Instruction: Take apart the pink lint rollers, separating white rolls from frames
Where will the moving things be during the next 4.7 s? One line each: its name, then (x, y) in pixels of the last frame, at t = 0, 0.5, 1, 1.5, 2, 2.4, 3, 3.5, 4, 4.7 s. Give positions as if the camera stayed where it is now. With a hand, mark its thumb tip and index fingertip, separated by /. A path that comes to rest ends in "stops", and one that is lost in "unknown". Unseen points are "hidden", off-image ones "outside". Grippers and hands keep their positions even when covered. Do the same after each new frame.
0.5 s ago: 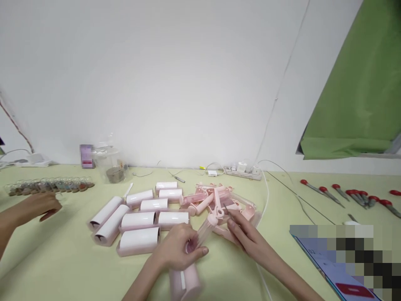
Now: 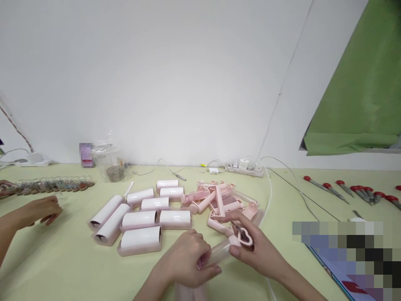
white lint roll: (183, 293) (202, 277) (218, 263) (218, 254) (203, 237) (197, 260) (180, 236) (187, 228) (200, 216) (208, 205)
pink lint roller frame: (200, 292) (212, 268) (221, 250) (214, 241) (219, 242) (214, 262) (191, 236) hidden hidden hidden
thin metal pry tool: hidden (248, 223) (236, 224) (225, 224) (252, 224) (228, 210) (205, 196) (212, 235) (222, 222) (225, 207)
translucent pink roller cover: hidden hidden hidden hidden (232, 246) (227, 247) (220, 248) stops
round pink end cap: hidden hidden hidden hidden (212, 274) (211, 235) (185, 208) (195, 216) (212, 205) (213, 202)
left hand: (216, 270)/(203, 267) (213, 277)/(209, 275) (213, 254)/(214, 237) (207, 258)/(205, 214) (191, 211)/(206, 218) (215, 259)/(210, 236) (192, 218)/(187, 212) (193, 228)/(190, 212) (207, 219)/(198, 209) (213, 204)/(206, 194)
right hand: (227, 245)/(224, 226) (232, 236)/(240, 245) (230, 206)/(238, 205) (220, 229)/(221, 222) (242, 226)/(237, 217) (232, 214)/(232, 227) (210, 206)/(208, 210) (215, 245)/(206, 243) (222, 220)/(214, 231) (224, 203)/(221, 212)

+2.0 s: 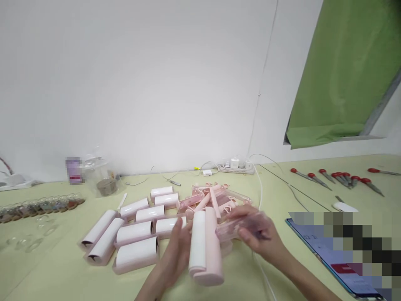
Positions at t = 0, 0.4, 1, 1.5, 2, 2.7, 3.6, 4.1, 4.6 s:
white lint roll: (198, 241) (193, 266) (177, 243) (182, 235) (193, 221) (199, 208) (197, 258) (198, 256) (208, 226)
pink lint roller frame: (213, 244) (209, 264) (185, 242) hidden hidden hidden hidden hidden hidden
thin metal pry tool: (241, 222) (220, 211) (198, 200) (207, 238) (215, 223) (218, 208) (227, 241) (232, 240) (256, 196)
translucent pink roller cover: (224, 246) (220, 247) (214, 249) stops
round pink end cap: (207, 277) (204, 238) (178, 214) (189, 221) (205, 208) (206, 204) (206, 239) (211, 232) (220, 248)
left hand: (184, 217)/(200, 221) (210, 261)/(205, 239) (186, 223)/(182, 218) (188, 233)/(184, 218) (201, 222)/(192, 214) (206, 206)/(199, 197) (202, 255)/(196, 241) (204, 255)/(198, 239) (219, 231)/(210, 210)
right hand: (232, 224)/(228, 216) (224, 214)/(226, 226) (203, 209)/(202, 213) (210, 247)/(202, 247) (215, 222)/(208, 234) (217, 204)/(214, 213) (233, 242)/(232, 261) (235, 242)/(236, 264) (240, 204)/(235, 205)

